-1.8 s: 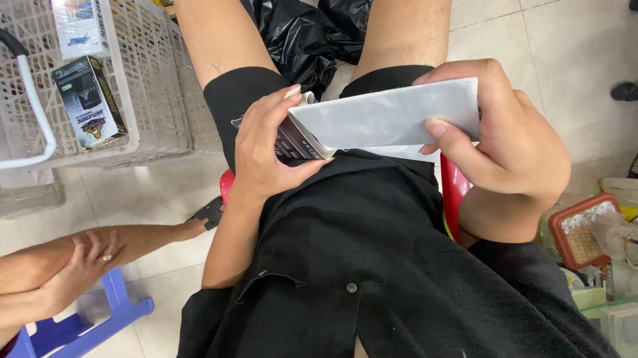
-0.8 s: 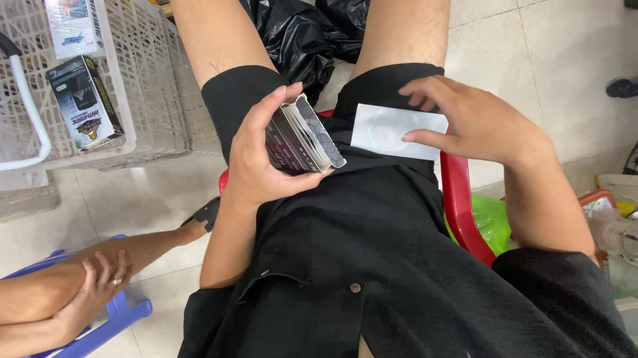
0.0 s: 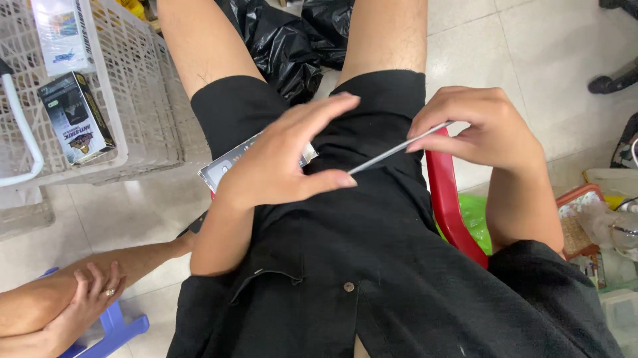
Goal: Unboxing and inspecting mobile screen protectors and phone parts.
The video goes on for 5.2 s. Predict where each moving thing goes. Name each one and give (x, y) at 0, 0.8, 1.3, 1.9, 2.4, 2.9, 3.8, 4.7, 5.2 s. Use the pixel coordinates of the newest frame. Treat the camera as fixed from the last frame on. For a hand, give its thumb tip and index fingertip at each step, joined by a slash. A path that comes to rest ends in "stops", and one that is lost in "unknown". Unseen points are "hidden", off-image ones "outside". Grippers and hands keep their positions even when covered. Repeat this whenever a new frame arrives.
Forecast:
white protector sleeve: (399, 148) (354, 162) (352, 160) (352, 159) (358, 163) (349, 126) (237, 60) (272, 62) (325, 80)
gorilla-print glass screen protector: hidden hidden hidden hidden hidden (441, 188) (298, 93) (321, 97) (354, 126)
left hand: (351, 185)/(353, 100) (357, 205)/(384, 142) (358, 196)/(383, 137) (358, 193)/(383, 138) (356, 197)/(380, 147) (349, 162)/(381, 110) (247, 80)/(332, 58) (274, 83)/(327, 79) (323, 95)/(381, 104)
right hand: (412, 141)/(416, 128) (399, 142)/(400, 131) (387, 146)/(380, 137) (397, 157)/(398, 136) (414, 160)/(407, 153) (484, 122)/(472, 122) (315, 223)/(284, 186) (338, 206)/(292, 143) (421, 110)/(359, 43)

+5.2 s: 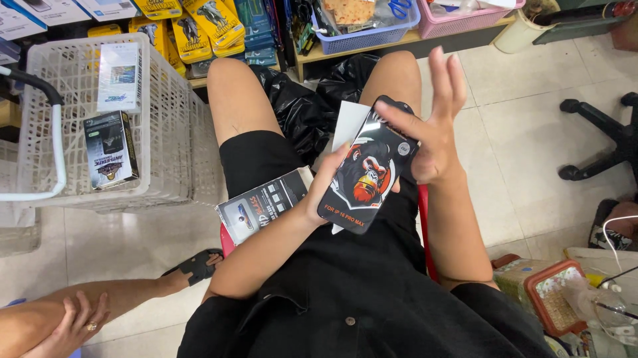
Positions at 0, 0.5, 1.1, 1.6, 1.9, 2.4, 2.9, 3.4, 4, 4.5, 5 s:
black HD Glass box: (263, 205) (263, 205) (263, 205) (263, 205) (263, 205) (263, 205) (287, 201) (292, 189) (296, 191) (292, 195) (305, 200)
white protector sleeve: (348, 127) (377, 173) (363, 163) (354, 165) (351, 161) (352, 155) (372, 157) (384, 172) (394, 195) (393, 201) (362, 208)
gorilla-print glass screen protector: (369, 166) (393, 189) (511, 167) (468, 160) (422, 147) (367, 133) hidden hidden hidden hidden hidden
left hand: (345, 138)/(392, 152) (367, 167)/(385, 161) (357, 166)/(364, 150) (354, 169)/(352, 149) (352, 164)/(349, 150) (353, 152)/(348, 137) (341, 188)/(341, 155) (321, 211)/(312, 158) (327, 214)/(311, 174) (330, 219)/(319, 174) (342, 232)/(333, 180)
right hand: (428, 158)/(379, 103) (416, 175)/(422, 163) (592, 176)/(604, 151) (525, 162)/(552, 150) (460, 142)/(513, 125) (374, 155)/(389, 128) (391, 159)/(404, 150) (408, 182)/(422, 172) (425, 198)/(444, 191) (424, 206)/(440, 198) (390, 237)/(397, 180)

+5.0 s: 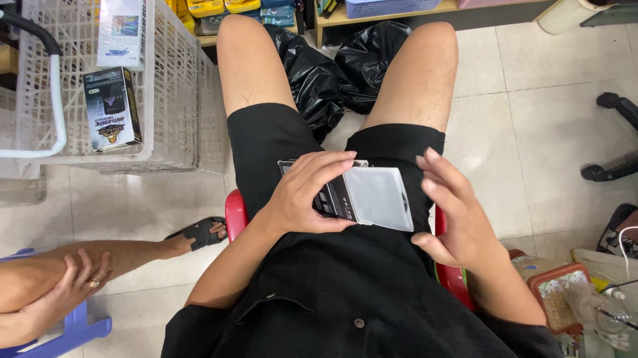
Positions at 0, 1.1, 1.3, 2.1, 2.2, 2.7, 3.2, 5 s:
black HD Glass box: (321, 189) (335, 181) (334, 181) (335, 87) (344, 82) (373, 3) outside outside
left hand: (352, 218)/(349, 163) (361, 212)/(355, 169) (361, 209)/(352, 170) (359, 149)/(335, 72) (368, 126)/(340, 39) (349, 25)/outside (332, 16)/(336, 7) (307, 3)/(323, 8)
right hand: (406, 233)/(424, 172) (367, 212)/(365, 180) (367, 200)/(366, 174) (365, 182)/(369, 122) (352, 186)/(357, 116) (385, 89)/(390, 64) (414, 4)/(387, 9) outside

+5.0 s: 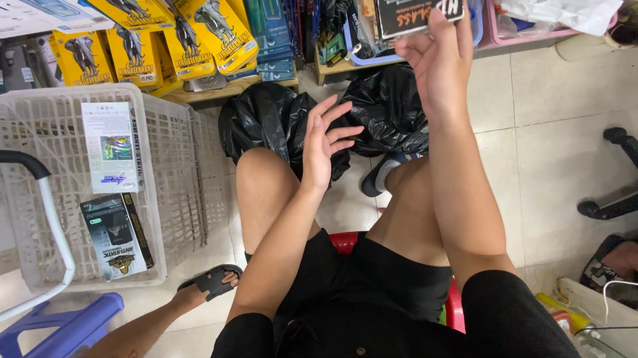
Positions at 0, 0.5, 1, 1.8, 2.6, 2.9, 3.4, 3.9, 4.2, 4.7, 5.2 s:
Anti-Static screen protector box: (116, 236) (116, 236) (116, 236) (116, 236) (400, 266) (442, 267) (449, 305) (453, 318) (444, 304) (445, 302) (433, 286)
left hand: (316, 116)/(334, 97) (323, 116)/(346, 105) (325, 113)/(345, 106) (131, 231)/(68, 236) outside/(379, 300) outside/(427, 337) outside outside outside outside outside

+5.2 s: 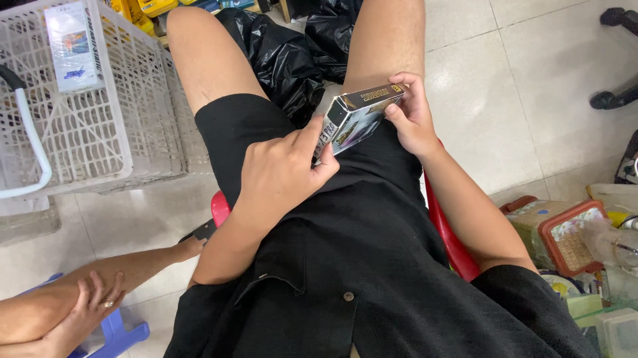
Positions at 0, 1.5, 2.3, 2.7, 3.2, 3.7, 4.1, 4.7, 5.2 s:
Anti-Static screen protector box: (359, 119) (362, 119) (359, 111) (360, 114) (362, 117) (372, 121) (363, 128) (370, 99) (342, 111)
left hand: (329, 147)/(322, 117) (342, 153)/(341, 121) (329, 126)/(324, 103) (329, 130)/(328, 107) (332, 131)/(324, 110) (346, 138)/(343, 120) (331, 139)/(322, 143) (358, 165)/(327, 67) (310, 152)/(341, 73)
right hand: (386, 104)/(392, 79) (391, 98)/(396, 73) (387, 95)/(395, 74) (387, 95)/(395, 73) (392, 104)/(397, 84) (380, 123)/(406, 101) (370, 127)/(400, 106) (368, 176)/(369, 103) (413, 90)/(367, 79)

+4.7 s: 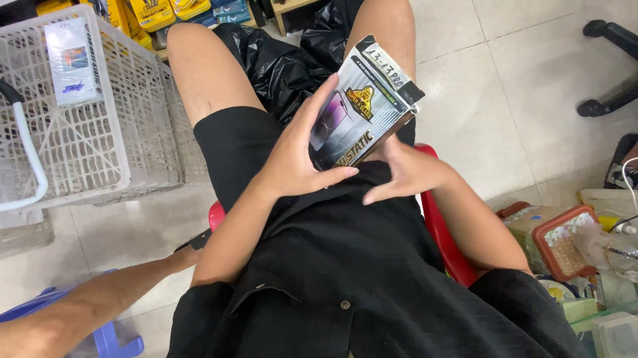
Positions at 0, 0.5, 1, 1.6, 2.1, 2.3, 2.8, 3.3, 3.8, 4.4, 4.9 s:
Anti-Static screen protector box: (364, 107) (339, 119) (337, 102) (339, 106) (300, 141) (293, 163) (304, 149) (272, 167) (257, 178) stops
stack of white protector sleeves: hidden hidden hidden (402, 111) (435, 88) (404, 111) (389, 131) (403, 127) (418, 134) stops
white protector sleeve: hidden hidden hidden hidden hidden hidden hidden (397, 113) (423, 96) (396, 186) (373, 181)
left hand: (354, 171)/(322, 78) (308, 159)/(337, 83) (354, 130)/(398, 84) (297, 144)/(336, 65) (270, 188)/(303, 109) (254, 202)/(305, 121) (282, 198)/(300, 122) (266, 206)/(246, 144) (304, 162)/(293, 136) (369, 240)/(425, 164) (362, 213)/(399, 155)
right hand: (364, 181)/(364, 111) (406, 98)/(362, 88) (426, 102)/(362, 97) (399, 104)/(377, 97) (446, 82)/(442, 71) (427, 93)/(429, 78) (408, 104)/(419, 94) (420, 91)/(427, 87) (472, 70)/(471, 72) (420, 224)/(433, 182) (397, 176)/(417, 162)

